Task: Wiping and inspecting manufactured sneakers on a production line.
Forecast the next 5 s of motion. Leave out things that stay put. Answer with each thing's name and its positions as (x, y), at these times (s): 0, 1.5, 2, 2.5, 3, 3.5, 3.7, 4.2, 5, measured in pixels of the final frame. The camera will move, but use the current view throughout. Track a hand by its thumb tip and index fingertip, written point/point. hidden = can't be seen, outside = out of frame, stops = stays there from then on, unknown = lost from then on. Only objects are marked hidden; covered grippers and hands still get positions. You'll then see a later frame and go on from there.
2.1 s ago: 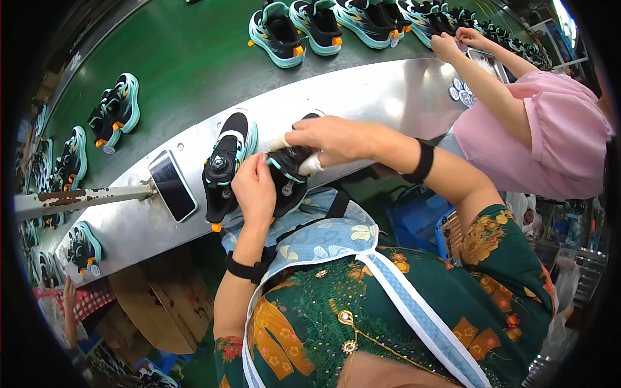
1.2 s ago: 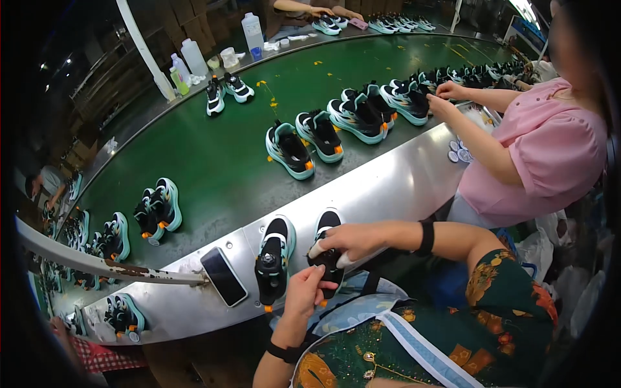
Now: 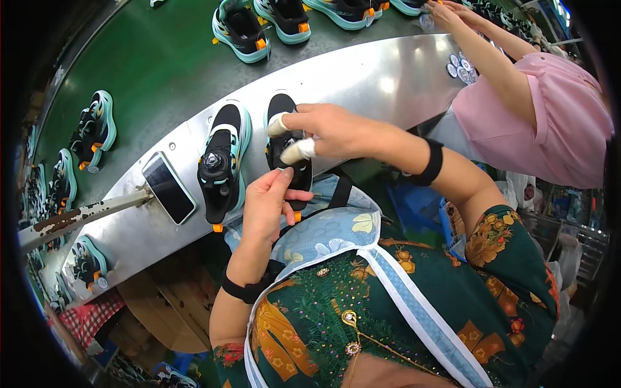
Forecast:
black and mint sneaker: (222, 163) (222, 163) (207, 150) (130, 82) stops
black and mint sneaker: (287, 150) (286, 147) (255, 151) (161, 67) stops
black and mint sneaker with round tag: (241, 31) (241, 31) (241, 31) (241, 31) (234, 100) (247, 123) stops
black and mint sneaker: (283, 17) (283, 17) (283, 17) (266, 12) (302, 123) (300, 152) (308, 152) (304, 143) (309, 143)
left hand: (289, 170)/(301, 177) (295, 170)/(309, 175) (249, 184)/(234, 156) (206, 40)/(198, 36) (225, 177)/(227, 159) (276, 166)/(269, 158) (275, 164)/(270, 162) (306, 173)/(314, 183) (315, 171)/(326, 175)
right hand: (294, 161)/(294, 140) (289, 159)/(285, 138) (283, 174)/(277, 137) (285, 44)/(284, 26) (317, 201)/(313, 181) (314, 153)/(283, 143) (329, 147)/(295, 141) (310, 164)/(294, 149) (319, 160)/(306, 144)

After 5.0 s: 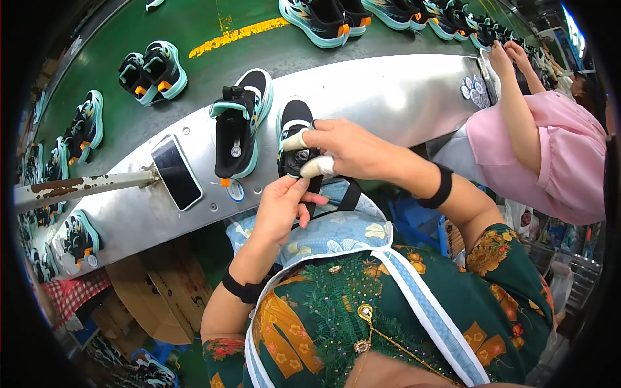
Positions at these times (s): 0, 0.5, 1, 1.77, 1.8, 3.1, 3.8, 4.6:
black and mint sneaker with round tag: (241, 126) (241, 126) (241, 126) (241, 126) (241, 126) (306, 160) (318, 161) (336, 142)
black and mint sneaker: (298, 150) (301, 148) (307, 147) (314, 146) (314, 148) (400, 90) stops
left hand: (305, 177)/(316, 183) (311, 174)/(321, 182) (312, 172)/(324, 176) (298, 164)/(305, 159) (281, 163)/(284, 155) (295, 182)/(307, 187) (309, 182)/(320, 187) (318, 172)/(330, 176)
right hand: (309, 168)/(298, 151) (304, 164)/(303, 148) (319, 159)/(312, 134) (321, 167)/(316, 140) (319, 175)/(312, 144) (303, 172)/(284, 156) (314, 177)/(309, 159) (317, 154)/(311, 135)

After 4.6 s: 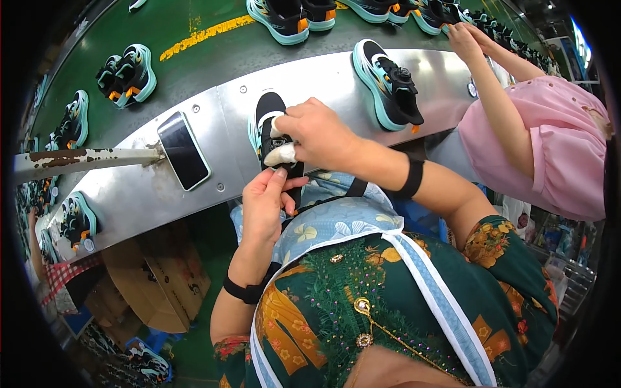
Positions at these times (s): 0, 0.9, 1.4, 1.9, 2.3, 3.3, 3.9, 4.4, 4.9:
black and mint sneaker with round tag: (276, 144) (278, 133) (285, 135) (297, 126) (289, 124) hidden hidden (121, 13) (127, 20)
black and mint sneaker: (387, 85) (387, 85) (387, 85) (387, 85) (308, 107) (298, 3) (193, 13) (98, 55) (142, 4)
left hand: (280, 166)/(293, 171) (287, 162)/(300, 164) (291, 160)/(304, 165) (317, 189)/(301, 157) (336, 188)/(338, 162) (257, 42)/(244, 45) (409, 77)/(405, 74) (142, 40)/(129, 38) (139, 19)/(125, 20)
right hand: (279, 150)/(274, 131) (293, 152)/(275, 136) (296, 152)/(282, 135) (404, 68)/(403, 49) (334, 130)/(332, 95) (366, 101)/(374, 82) (373, 102)/(383, 84) (377, 104)/(385, 84) (385, 103)/(392, 83)

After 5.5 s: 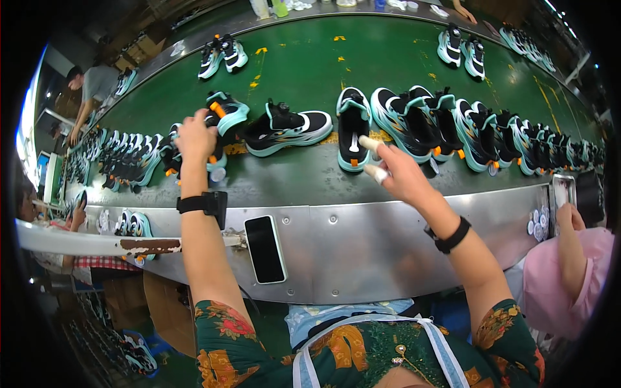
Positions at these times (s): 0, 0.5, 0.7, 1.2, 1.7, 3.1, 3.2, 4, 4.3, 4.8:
black and mint sneaker: (227, 113) (219, 119) (242, 140) stops
black and mint sneaker: (287, 131) (287, 131) (272, 123) (323, 187) (347, 259) (347, 250) stops
black and mint sneaker: (353, 128) (353, 131) (356, 132) (407, 134) (389, 281) (396, 280) (396, 279) (405, 276) stops
left hand: (220, 131)/(206, 111) (215, 128)/(199, 121) (246, 121)/(238, 110) (339, 199)/(326, 199) (351, 304)/(350, 293) (387, 292)/(396, 296) (389, 292)/(396, 296) (397, 292)/(405, 295) stops
right hand: (368, 171)/(365, 145) (358, 172)/(367, 156) (370, 170)/(376, 155) (432, 161)/(439, 155) (386, 339)/(382, 315) (395, 286)/(392, 270) (395, 287)/(392, 272) (400, 283)/(403, 267) (399, 285)/(401, 265) (416, 266)/(408, 247)

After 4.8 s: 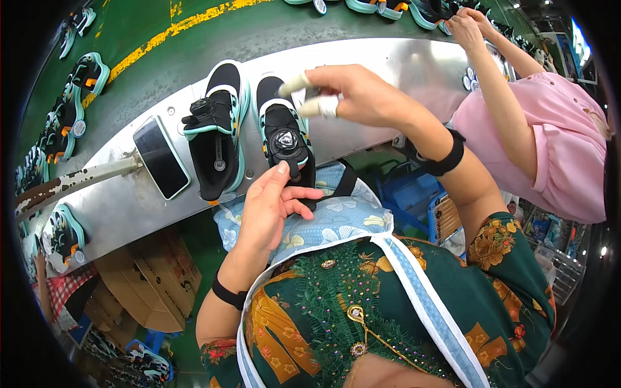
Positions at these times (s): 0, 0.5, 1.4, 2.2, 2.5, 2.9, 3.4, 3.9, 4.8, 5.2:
black and mint sneaker: (218, 132) (218, 132) (247, 126) (293, 125) (293, 130) (298, 122) (309, 120) (317, 118) (319, 110) (316, 110)
black and mint sneaker: (285, 136) (290, 134) (413, 90) stops
left hand: (284, 161)/(305, 166) (285, 161)/(304, 166) (222, 143)/(216, 124) (289, 153)/(301, 157) (293, 159)/(306, 152) (300, 154)/(312, 153) (310, 154)/(321, 153) (317, 150)/(328, 152) (316, 145)/(330, 150) (318, 144)/(332, 147)
right hand: (300, 121)/(282, 98) (290, 159)/(279, 148) (317, 127)/(306, 107) (309, 139)/(280, 131) (299, 144)/(278, 127) (297, 139)/(293, 121) (302, 143)/(301, 123) (318, 143)/(317, 124) (317, 132)/(310, 121) (332, 126)/(323, 103)

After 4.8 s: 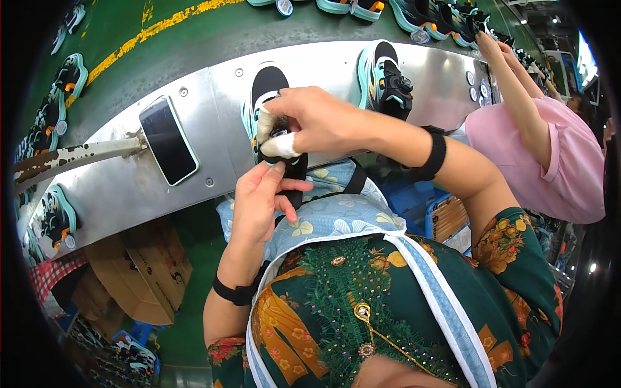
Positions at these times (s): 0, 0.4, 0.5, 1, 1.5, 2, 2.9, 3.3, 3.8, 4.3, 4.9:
black and mint sneaker: (274, 126) (274, 126) (274, 127) (279, 126) (245, 114) (113, 23) (114, 33) stops
black and mint sneaker: (386, 87) (386, 87) (386, 87) (386, 87) (306, 90) outside (145, 5) stops
black and mint sneaker: outside outside outside outside outside outside (400, 96) (404, 115) (404, 116) (401, 127) (388, 117)
left hand: (279, 161)/(294, 166) (281, 159)/(298, 162) (281, 160)/(298, 163) (299, 189)/(285, 162) (313, 166)/(302, 144) (158, 1)/outside (317, 141)/(308, 116) (300, 122)/(297, 114) (330, 148)/(335, 142) (336, 172)/(348, 160) (352, 143)/(358, 154)
right hand: (277, 148)/(271, 136) (296, 141)/(290, 115) (292, 145)/(282, 122) (423, 140)/(411, 118) (358, 61)/(351, 51) outside (385, 101)/(362, 72) (364, 131)/(333, 118) (353, 130)/(332, 109) (362, 138)/(332, 119) (368, 135)/(356, 109)

